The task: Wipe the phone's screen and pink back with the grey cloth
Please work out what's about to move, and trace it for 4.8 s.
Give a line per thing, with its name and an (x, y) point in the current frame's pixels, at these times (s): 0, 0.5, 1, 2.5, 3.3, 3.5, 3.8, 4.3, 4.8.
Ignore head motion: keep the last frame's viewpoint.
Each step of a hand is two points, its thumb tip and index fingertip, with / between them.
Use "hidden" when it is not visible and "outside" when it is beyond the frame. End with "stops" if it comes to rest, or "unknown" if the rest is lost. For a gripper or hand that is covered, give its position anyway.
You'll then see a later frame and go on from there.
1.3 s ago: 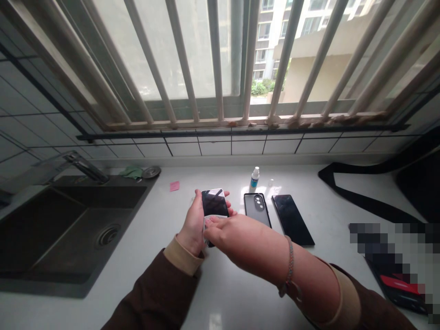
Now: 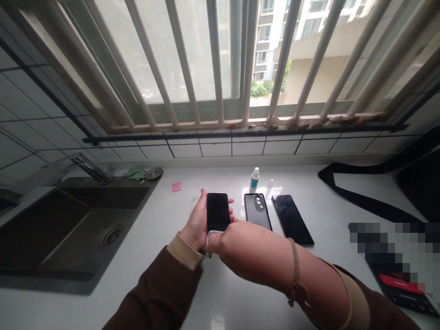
pink smartphone with black screen: (218, 217) (223, 225) (212, 214) (222, 213) (221, 223) (234, 244) (237, 238) (212, 214) (226, 222)
small grey cloth: (221, 195) (223, 191) (212, 219) (259, 214) (261, 213) (254, 213) (244, 220) (241, 239) (241, 254)
left hand: (205, 189)/(231, 200) (215, 191)/(234, 199) (197, 192)/(220, 196) (195, 191)/(218, 194) (205, 191)/(225, 200) (227, 202)/(244, 208) (223, 208)/(239, 210) (194, 197)/(208, 196) (203, 196)/(224, 202)

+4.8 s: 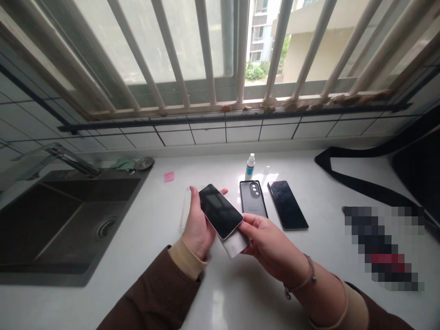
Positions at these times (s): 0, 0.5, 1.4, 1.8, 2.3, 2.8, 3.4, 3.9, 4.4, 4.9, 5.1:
pink smartphone with black screen: (220, 211) (217, 209) (221, 217) (219, 216) (242, 232) (221, 214) (231, 220) (230, 218) (226, 217) (208, 208) (202, 206)
small grey cloth: (235, 243) (236, 242) (235, 238) (245, 216) (250, 202) (219, 256) (235, 215) (261, 198) (242, 214) (232, 230) (231, 230)
left hand: (194, 186)/(218, 191) (198, 193)/(208, 181) (220, 195)/(219, 202) (213, 194)/(228, 199) (232, 205)/(257, 216) (209, 195)/(234, 204) (223, 200)/(242, 202) (220, 199)/(237, 203) (216, 198)/(229, 196) (188, 193)/(201, 182) (181, 191)/(186, 179)
right hand: (234, 220)/(226, 223) (232, 223)/(227, 225) (236, 233)/(222, 224) (251, 203)/(240, 202) (257, 208)/(247, 196) (232, 255)/(216, 254) (245, 223)/(230, 217) (267, 201)/(259, 192) (246, 215)/(237, 207) (239, 228)/(228, 221) (239, 230)/(227, 223)

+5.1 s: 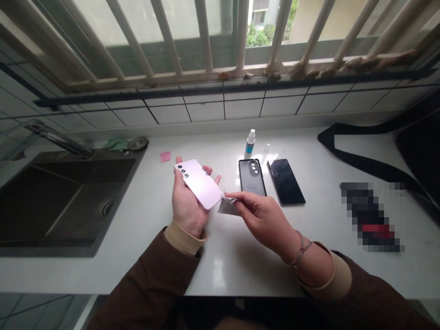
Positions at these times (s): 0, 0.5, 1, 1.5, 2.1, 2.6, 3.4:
pink smartphone with black screen: (199, 183) (203, 179) (176, 171) (191, 183) (202, 183) stops
left hand: (176, 168)/(181, 157) (202, 168)/(183, 158) (182, 158)/(162, 145) (198, 172)/(181, 170) (214, 175)/(199, 175) stops
right hand: (237, 205)/(225, 199) (241, 200)/(229, 193) (240, 211)/(224, 205) (240, 211)/(224, 204) (239, 209)/(223, 204) (239, 209)/(224, 204) (242, 199)/(237, 201)

